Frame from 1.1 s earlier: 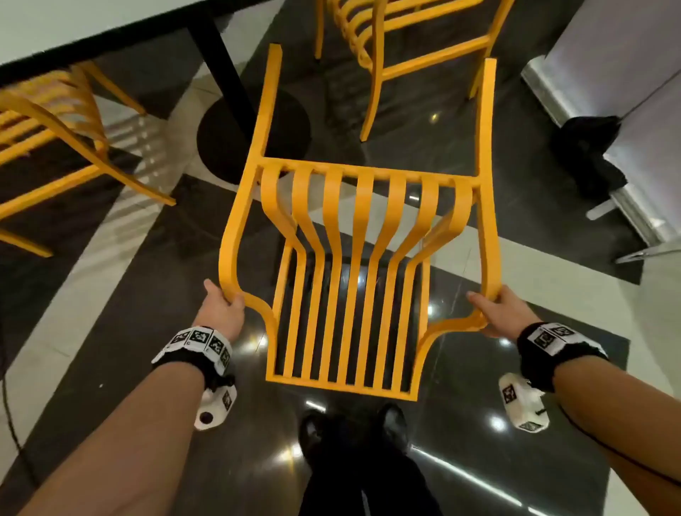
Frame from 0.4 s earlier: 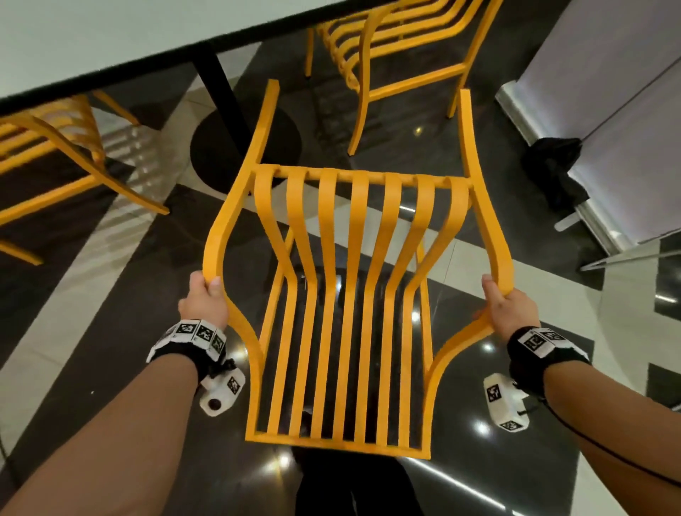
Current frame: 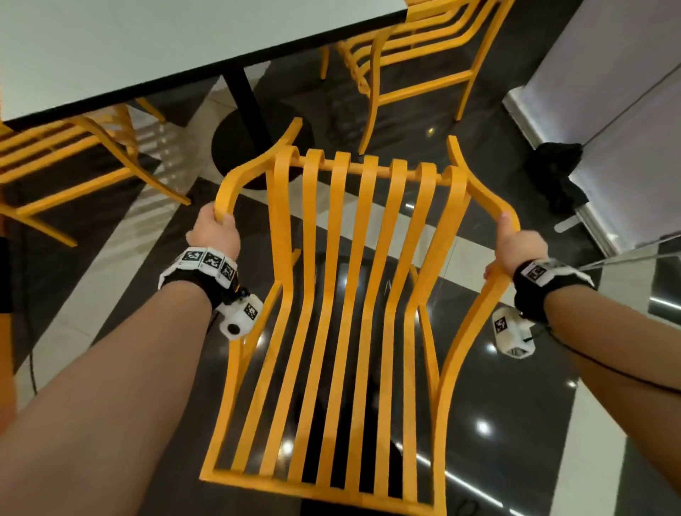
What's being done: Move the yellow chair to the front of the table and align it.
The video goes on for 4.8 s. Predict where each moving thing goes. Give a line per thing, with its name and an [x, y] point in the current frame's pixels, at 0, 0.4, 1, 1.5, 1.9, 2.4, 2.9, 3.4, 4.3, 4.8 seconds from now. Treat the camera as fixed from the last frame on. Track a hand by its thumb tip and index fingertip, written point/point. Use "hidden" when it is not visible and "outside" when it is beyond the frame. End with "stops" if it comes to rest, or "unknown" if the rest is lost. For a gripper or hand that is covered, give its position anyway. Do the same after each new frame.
yellow slatted armchair: [351, 293] [339, 295] [349, 281] [349, 277] [326, 306] [304, 325] [276, 273] [229, 205] [213, 134] [270, 107]
left hand: [224, 212]/[217, 207] [277, 376]/[263, 364] [261, 419]/[248, 426] [293, 386]/[246, 358] [304, 443]/[250, 411] [248, 442]/[226, 414] [188, 360]/[186, 338] [151, 276]/[152, 262] [144, 194]/[141, 185] [188, 192]/[139, 167]
right hand: [501, 209]/[498, 255] [507, 171]/[505, 205] [489, 185]/[514, 198] [453, 422]/[465, 400] [481, 389]/[477, 375] [443, 343]/[439, 327] [402, 276]/[405, 264] [356, 213]/[362, 206] [338, 135]/[332, 115] [377, 120]/[374, 99]

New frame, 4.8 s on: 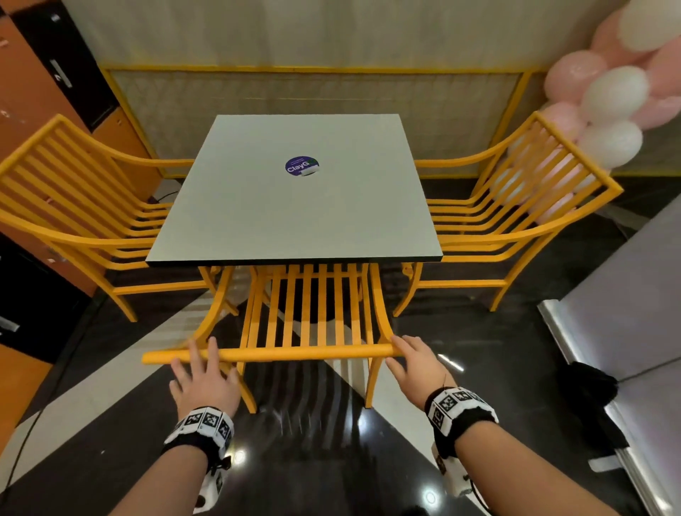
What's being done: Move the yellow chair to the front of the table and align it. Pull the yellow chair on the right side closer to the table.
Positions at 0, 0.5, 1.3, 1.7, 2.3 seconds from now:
yellow slatted armchair: [314, 322] [342, 326] stops

